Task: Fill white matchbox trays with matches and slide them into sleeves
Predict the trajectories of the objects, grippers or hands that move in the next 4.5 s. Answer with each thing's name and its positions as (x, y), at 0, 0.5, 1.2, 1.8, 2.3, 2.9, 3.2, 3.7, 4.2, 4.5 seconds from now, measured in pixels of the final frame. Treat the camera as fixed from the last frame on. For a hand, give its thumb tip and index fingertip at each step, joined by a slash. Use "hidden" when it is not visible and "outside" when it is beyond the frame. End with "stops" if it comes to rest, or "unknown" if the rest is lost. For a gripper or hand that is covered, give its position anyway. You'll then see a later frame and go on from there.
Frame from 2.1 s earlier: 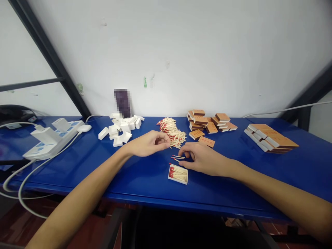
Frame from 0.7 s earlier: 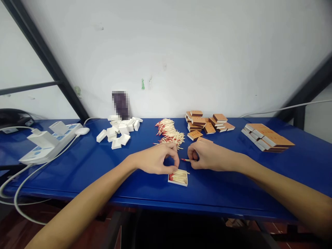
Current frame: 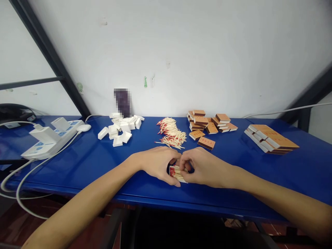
white matchbox tray with matches: (178, 174) (179, 167) stops
left hand: (181, 189)/(178, 169) (181, 179)/(172, 163) (182, 162)/(178, 162) (179, 148)/(172, 156) (164, 144)/(168, 145) (164, 145)/(166, 146) (165, 145)/(167, 147) (168, 147)/(171, 148) (173, 153)/(175, 154) (174, 151)/(174, 152)
right hand: (184, 177)/(184, 177) (185, 163)/(186, 163) (182, 161)/(191, 165) (185, 147)/(192, 154) (182, 148)/(181, 148) (185, 150)/(188, 153) (188, 153)/(189, 155) (186, 156)/(189, 159) (185, 154)/(186, 156) (183, 154)/(185, 155)

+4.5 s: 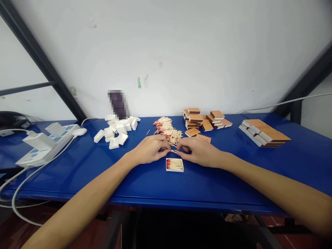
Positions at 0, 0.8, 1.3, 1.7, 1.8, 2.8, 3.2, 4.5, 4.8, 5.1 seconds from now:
left hand: (169, 150)/(170, 152) (172, 144)/(172, 147) (172, 145)/(172, 148) (172, 143)/(171, 145) (171, 143)/(171, 145) stops
right hand: (179, 153)/(181, 153) (179, 150)/(179, 154) (180, 149)/(180, 155) (180, 148)/(181, 153) (180, 147)/(181, 152) (179, 145)/(180, 150) (180, 142)/(181, 147) (177, 143)/(181, 149) (176, 147)/(179, 152) unknown

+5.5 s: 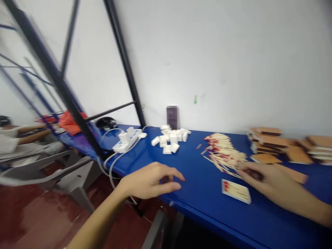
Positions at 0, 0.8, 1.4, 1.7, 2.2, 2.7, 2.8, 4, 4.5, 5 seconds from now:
left hand: (178, 188)/(185, 183) (221, 156)/(228, 159) (219, 167)/(223, 168) (219, 163)/(218, 166) (219, 165)/(219, 168) (219, 164)/(218, 167) (220, 161)/(219, 164) (231, 158)/(232, 159) (217, 166)/(219, 165) (219, 167)/(218, 168)

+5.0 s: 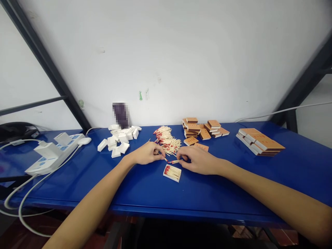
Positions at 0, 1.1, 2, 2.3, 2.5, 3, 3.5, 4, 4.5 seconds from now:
left hand: (165, 159)/(164, 159) (168, 147)/(173, 146) (170, 158)/(170, 160) (167, 158)/(169, 160) (167, 159)/(169, 162) (161, 153)/(163, 155) (172, 168)/(168, 165) (174, 172)/(172, 171) (165, 163)/(161, 161)

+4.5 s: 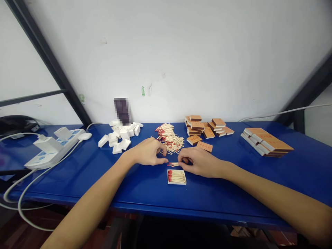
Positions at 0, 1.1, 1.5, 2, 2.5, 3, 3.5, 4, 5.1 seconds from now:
left hand: (167, 161)/(163, 158) (160, 154)/(159, 153) (153, 150)/(157, 151) (164, 155)/(164, 156) (165, 155)/(165, 155) (174, 161)/(172, 161) (156, 139)/(157, 139) (150, 140)/(154, 138) (170, 152)/(171, 153)
right hand: (181, 163)/(183, 166) (179, 164)/(181, 165) (181, 158)/(182, 161) (179, 154)/(182, 157) (184, 155)/(185, 158) (182, 156)/(184, 157) (180, 158)/(184, 162) (180, 157)/(184, 162) (180, 165)/(177, 162)

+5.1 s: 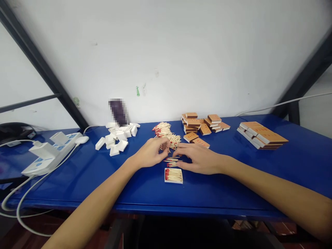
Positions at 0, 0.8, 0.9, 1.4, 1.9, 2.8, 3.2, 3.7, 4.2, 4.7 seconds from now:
bunch of red-tipped matches: (173, 163) (171, 161) (172, 161) (172, 161) (174, 161) (174, 159) (173, 159) (175, 158) stops
left hand: (167, 151)/(167, 152) (164, 149)/(163, 151) (164, 152)/(164, 154) (163, 162)/(170, 159) (170, 161)/(171, 158) (175, 165)/(172, 160) (174, 161)/(172, 160) (172, 160)/(170, 161) (170, 159)/(170, 160) (172, 158)/(169, 158)

